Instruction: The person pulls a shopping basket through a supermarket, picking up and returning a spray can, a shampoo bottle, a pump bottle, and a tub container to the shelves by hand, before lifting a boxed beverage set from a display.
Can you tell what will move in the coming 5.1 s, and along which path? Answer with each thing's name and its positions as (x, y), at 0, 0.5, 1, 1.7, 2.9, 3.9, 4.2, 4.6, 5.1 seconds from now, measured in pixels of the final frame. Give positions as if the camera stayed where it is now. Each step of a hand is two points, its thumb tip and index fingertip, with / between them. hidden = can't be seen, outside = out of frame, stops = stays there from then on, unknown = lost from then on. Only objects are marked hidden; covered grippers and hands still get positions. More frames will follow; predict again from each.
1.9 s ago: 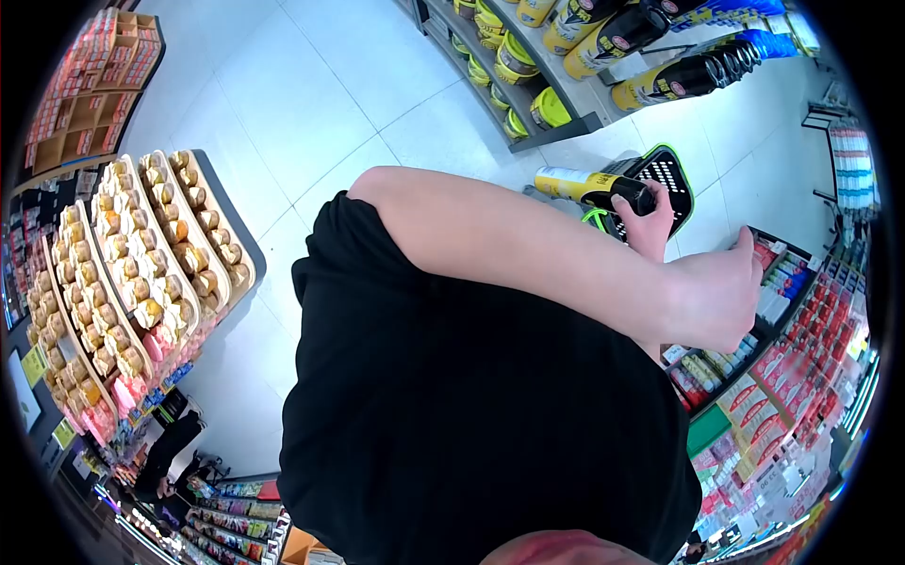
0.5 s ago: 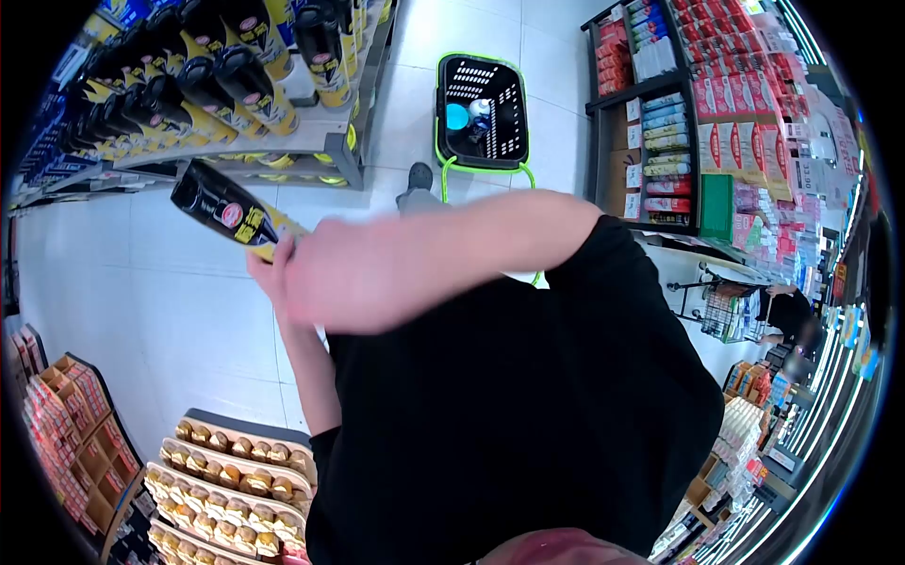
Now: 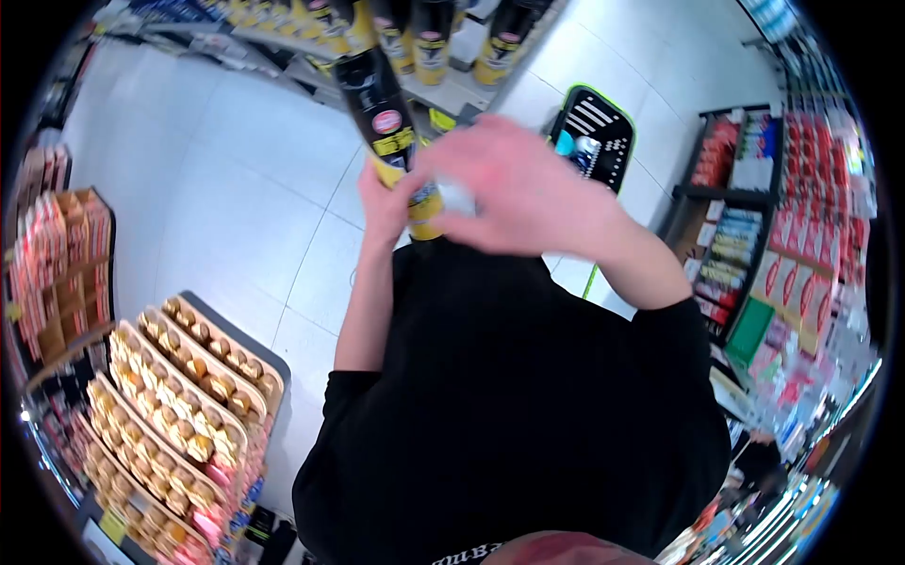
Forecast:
black and yellow spray can: (392, 138) (447, 144) (463, 127) (471, 132) (476, 133) (471, 53) (470, 44) stops
left hand: (419, 171)/(402, 146) (455, 165)/(452, 141) (457, 172)/(452, 148) (464, 182)/(466, 160) (475, 185)/(473, 159) (455, 108)/(444, 94) (474, 96)/(454, 77) (481, 98)/(456, 70) (483, 99)/(454, 67)
right hand: (456, 214)/(428, 172) (478, 92)/(451, 81) (440, 103)/(464, 79) (460, 117)/(465, 94) (475, 89)/(487, 76) (460, 53)/(499, 15) (458, 50)/(500, 13) (464, 50)/(511, 14) (465, 50)/(512, 37)

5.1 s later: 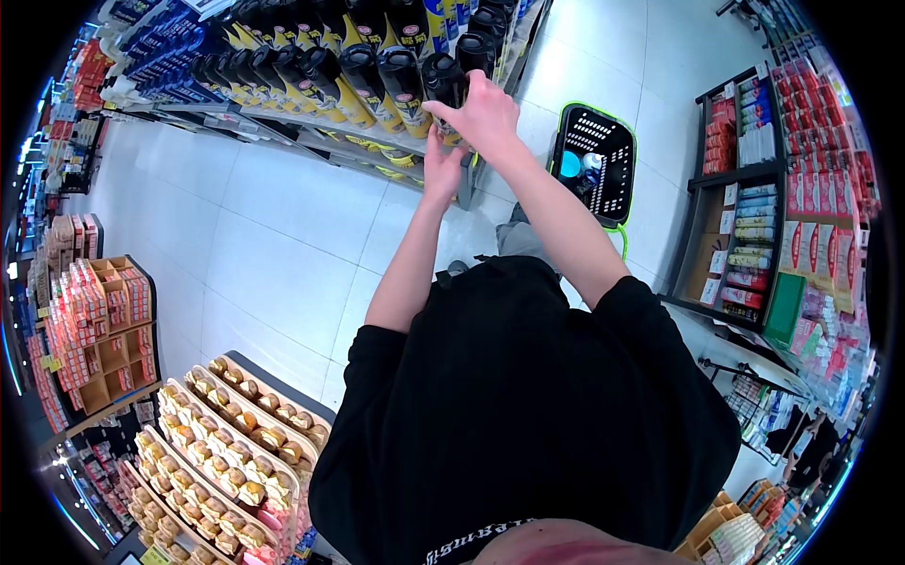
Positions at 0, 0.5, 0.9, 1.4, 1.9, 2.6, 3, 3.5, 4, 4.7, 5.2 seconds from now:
black shopping basket with green handle: (595, 164) (595, 164) (595, 164) (595, 164) (606, 154) (603, 125) (617, 102) (625, 84) (632, 52) (653, 27) (664, 18)
left hand: (464, 144)/(435, 120) (463, 145)/(430, 121) (438, 218)/(416, 205) (377, 274)/(362, 265) (411, 251)/(400, 246) (491, 225)/(483, 219) (545, 165)/(535, 158) (563, 90)/(552, 84) (597, 59)/(588, 57) (665, 51)/(657, 55) (667, 25)/(660, 25)
right hand: (432, 107)/(472, 83) (438, 106)/(474, 94) (563, 251)/(580, 251) (537, 339)/(544, 327) (560, 315)/(564, 312) (594, 241)/(608, 245) (591, 188)/(600, 190) (631, 145)/(634, 148) (656, 109)/(662, 112) (677, 64)/(677, 62) (699, 54)/(699, 52)

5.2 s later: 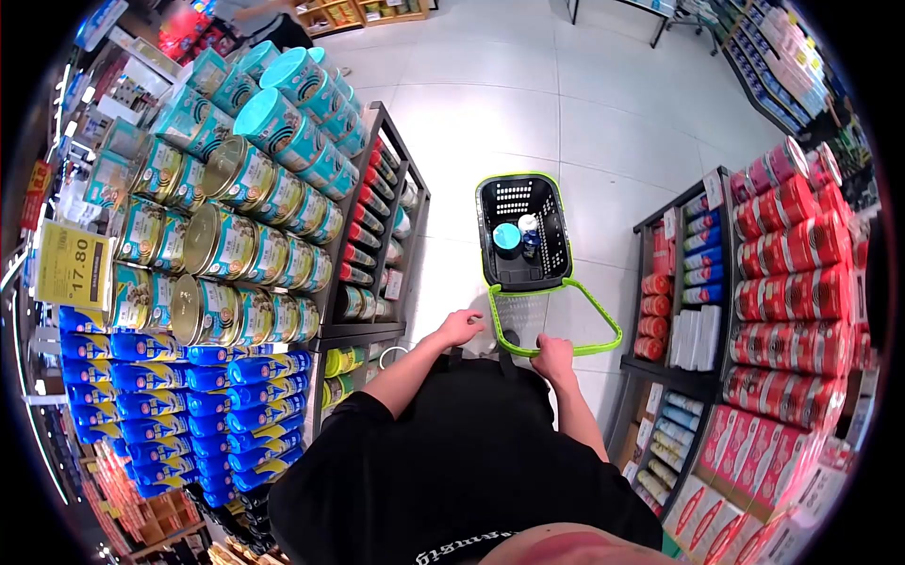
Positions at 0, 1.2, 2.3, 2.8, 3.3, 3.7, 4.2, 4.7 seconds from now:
black shopping basket with green handle: (523, 232) (496, 136) (475, 85) (472, 82) (468, 83) (459, 85) (444, 90) (440, 90)
left hand: (483, 326)/(480, 315) (455, 169)/(455, 172) (460, 121)/(459, 125) (451, 120)/(449, 124) (447, 129)/(446, 133) (429, 133)/(431, 136) (425, 132)/(427, 136) (418, 142)/(421, 146)
right hand: (539, 354)/(542, 349) (546, 189)/(544, 186) (537, 118)/(536, 116) (537, 112)/(533, 111) (535, 116)/(532, 114) (522, 116)/(520, 113) (507, 113)/(509, 109) (514, 102)/(514, 99)

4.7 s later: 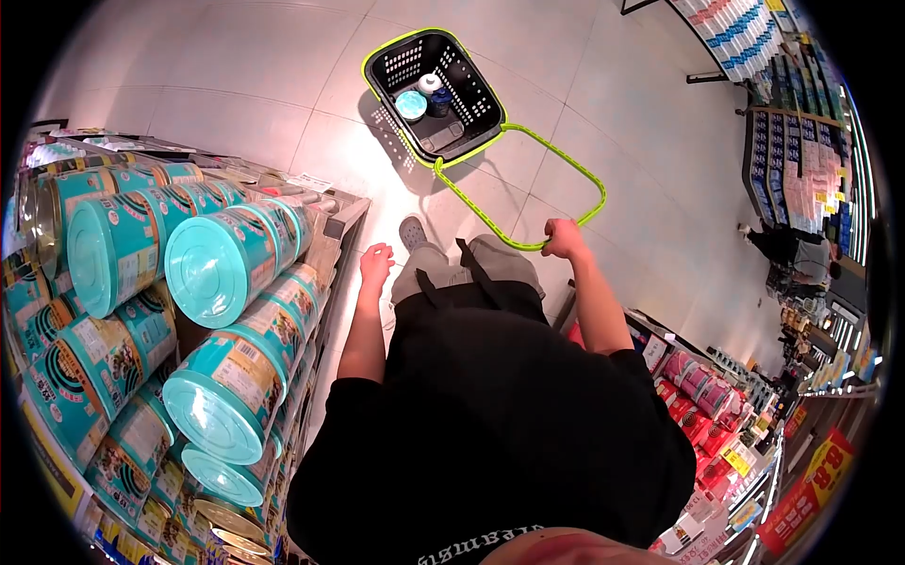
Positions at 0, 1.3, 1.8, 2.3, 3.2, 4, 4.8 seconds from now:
black shopping basket with green handle: (434, 99) (475, 93) (476, 91) (435, 75) stops
dark blue CLEAR shampoo bottle: (440, 100) (440, 100) (440, 100) (440, 100) (452, 88) (475, 137) (426, 214)
left hand: (388, 248)/(389, 246) (398, 240)/(387, 241) (410, 261)/(400, 260) (419, 281)/(412, 285) (418, 300)/(416, 304) (463, 228)/(434, 228) (506, 282)/(465, 260)
right hand: (547, 253)/(548, 237) (579, 230)/(578, 226) (580, 225)/(577, 221) (545, 209)/(551, 203) (433, 93)/(444, 81) (507, 132)/(499, 94) (457, 281)/(406, 238)

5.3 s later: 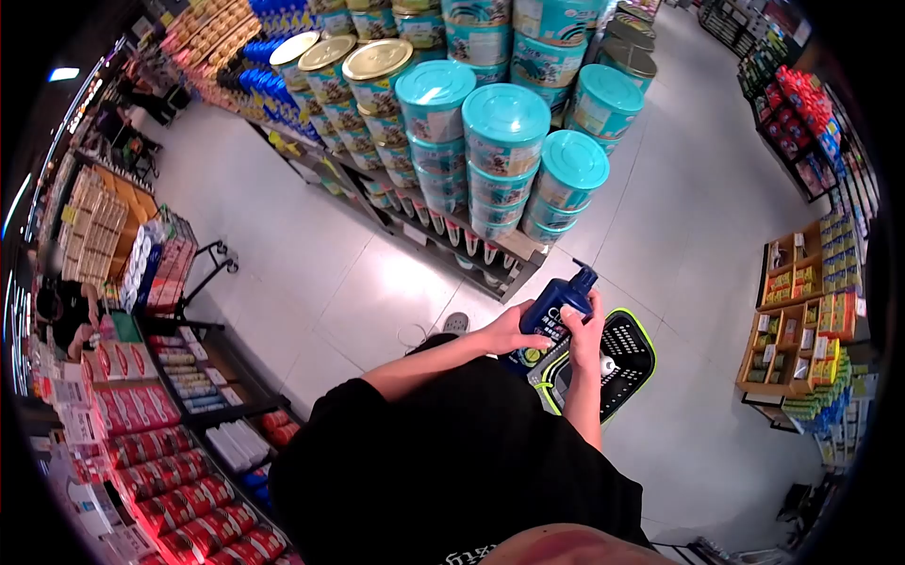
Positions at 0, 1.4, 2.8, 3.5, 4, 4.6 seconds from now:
dark blue CLEAR shampoo bottle: (549, 321) (425, 300) (192, 159) (191, 112) (207, 78) (236, 39)
left hand: (548, 346)/(551, 310) (423, 313)/(426, 288) (184, 157)/(197, 157) (186, 113)/(193, 114) (200, 78)/(210, 81) (228, 35)/(233, 38)
right hand: (564, 308)/(578, 289) (423, 283)/(440, 257) (191, 139)/(192, 147) (181, 106)/(195, 99) (205, 67)/(210, 69) (239, 26)/(240, 30)

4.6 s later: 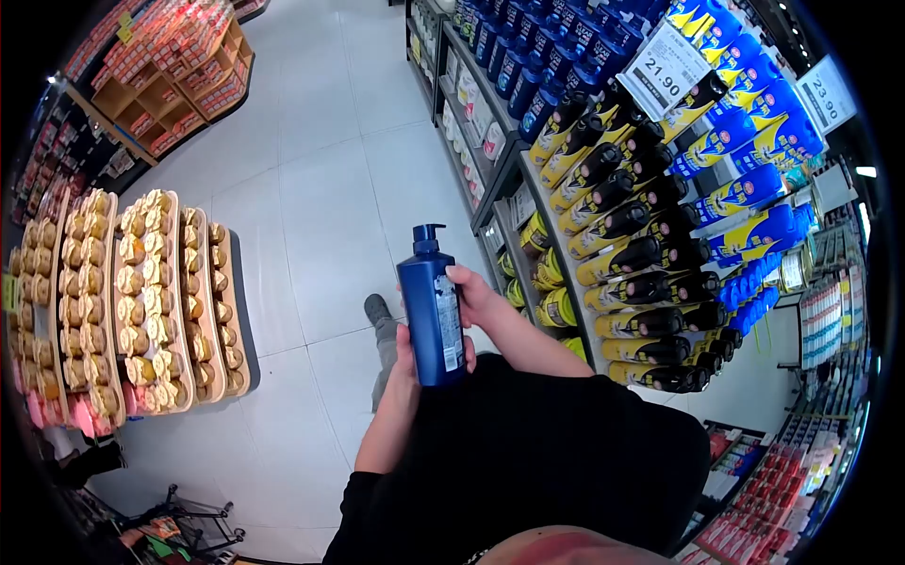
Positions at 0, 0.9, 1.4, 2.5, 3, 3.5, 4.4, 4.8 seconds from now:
dark blue CLEAR shampoo bottle: (434, 314) (352, 85) (382, 2) outside outside stops
left hand: (393, 329)/(468, 322) (362, 123)/(347, 112) (385, 28)/(373, 24) outside (451, 5)/outside (425, 33)/(424, 29) (395, 63)/(392, 65) (393, 63)/(389, 66)
right hand: (452, 269)/(410, 277) (350, 83)/(369, 81) (381, 2)/outside outside outside outside (701, 28)/(720, 38) (700, 30)/(718, 40)

